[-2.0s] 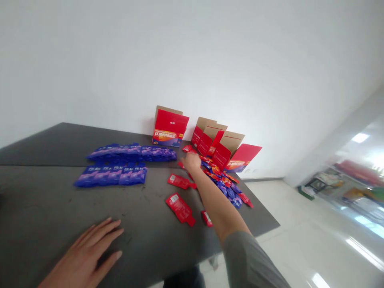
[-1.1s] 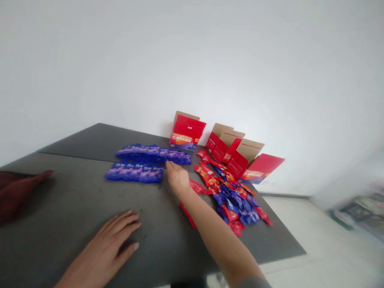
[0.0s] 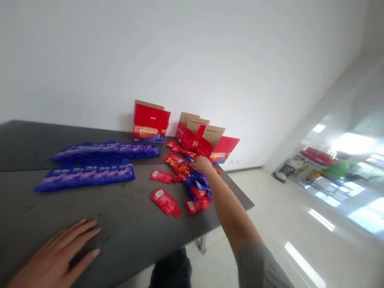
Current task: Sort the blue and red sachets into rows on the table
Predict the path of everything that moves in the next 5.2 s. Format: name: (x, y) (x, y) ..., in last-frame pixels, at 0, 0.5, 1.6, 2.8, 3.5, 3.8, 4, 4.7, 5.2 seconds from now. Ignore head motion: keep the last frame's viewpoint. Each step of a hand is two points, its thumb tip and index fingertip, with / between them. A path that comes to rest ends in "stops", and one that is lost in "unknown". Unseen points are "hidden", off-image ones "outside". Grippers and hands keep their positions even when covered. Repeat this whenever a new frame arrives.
blue sachet: hidden (207, 176) (131, 170) stops
blue sachet: hidden hidden hidden (204, 163) (147, 162) (140, 169) stops
right hand: (190, 163)/(196, 164) (205, 179)/(205, 180) (138, 178)/(135, 179) (211, 164)/(208, 165) (155, 163)/(152, 162) (149, 174)/(144, 173) (148, 176)/(144, 171) (161, 170)/(166, 169) (208, 172)/(209, 174)

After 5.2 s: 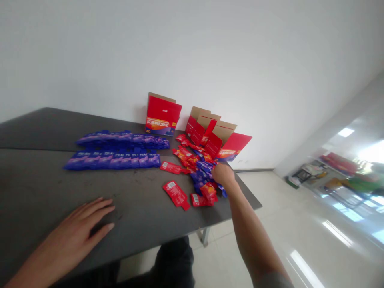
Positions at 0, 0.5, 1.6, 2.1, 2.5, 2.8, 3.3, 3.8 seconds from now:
blue sachet: hidden (185, 161) (173, 155) (163, 154) (153, 157) (152, 156) (153, 156) (161, 160)
right hand: (217, 167)/(217, 170) (198, 158)/(192, 157) (170, 161)/(170, 163) (161, 152)/(163, 158) (149, 158)/(160, 160) (148, 158)/(158, 160) (146, 157)/(159, 160) (189, 177)/(194, 173)

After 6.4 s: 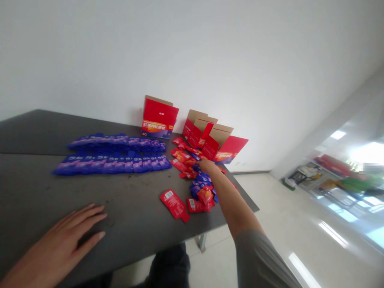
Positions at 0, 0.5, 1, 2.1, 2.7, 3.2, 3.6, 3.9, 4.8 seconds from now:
blue sachet: hidden (200, 162) (200, 162) (98, 157) (88, 163) (80, 164) stops
blue sachet: hidden hidden hidden hidden hidden hidden hidden (209, 170) (198, 170)
right hand: (202, 168)/(196, 163) (202, 169)/(199, 165) (203, 170)/(198, 164) (98, 152)/(100, 157) (90, 160)/(99, 161) (116, 172)/(129, 171) (209, 172)/(211, 169) (209, 170)/(212, 171) (198, 174)/(204, 177)

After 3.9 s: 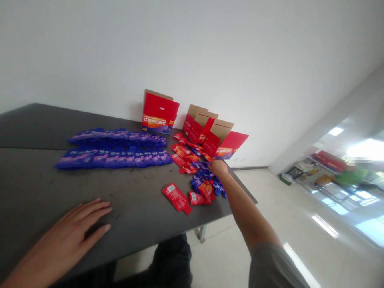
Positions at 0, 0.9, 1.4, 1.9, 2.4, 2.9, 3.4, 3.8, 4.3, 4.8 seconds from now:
blue sachet: (209, 166) (199, 166) (190, 161) (99, 155) (98, 159) stops
blue sachet: hidden hidden hidden hidden hidden hidden (198, 163) (196, 157) (142, 153) (118, 158)
right hand: (210, 166)/(213, 166) (199, 169)/(205, 172) (189, 162)/(194, 166) (99, 151)/(104, 156) (98, 159)/(112, 156) (178, 155)/(179, 154) (204, 170)/(198, 160) (205, 163)/(201, 158) (145, 150)/(149, 154) (118, 156)/(123, 160)

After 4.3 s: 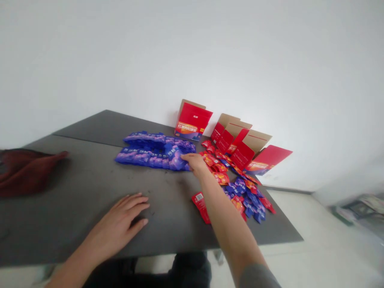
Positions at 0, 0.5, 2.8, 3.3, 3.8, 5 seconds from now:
blue sachet: (176, 158) (156, 159) (152, 159) stops
blue sachet: hidden hidden (227, 160) (169, 156) (165, 159) (163, 160)
right hand: (179, 155)/(182, 159) (156, 157)/(160, 161) (230, 159)/(231, 160) (168, 154)/(171, 157) (167, 159)/(172, 159) (244, 181)/(240, 179)

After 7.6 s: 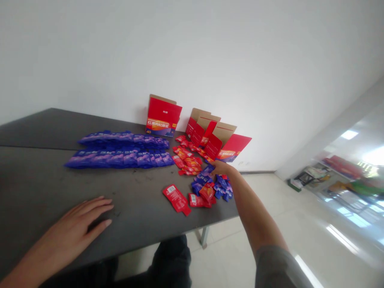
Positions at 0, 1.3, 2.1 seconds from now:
blue sachet: (208, 170) (151, 185) (155, 155)
right hand: (212, 177)/(209, 170) (148, 185)/(161, 179) (159, 155)/(161, 156)

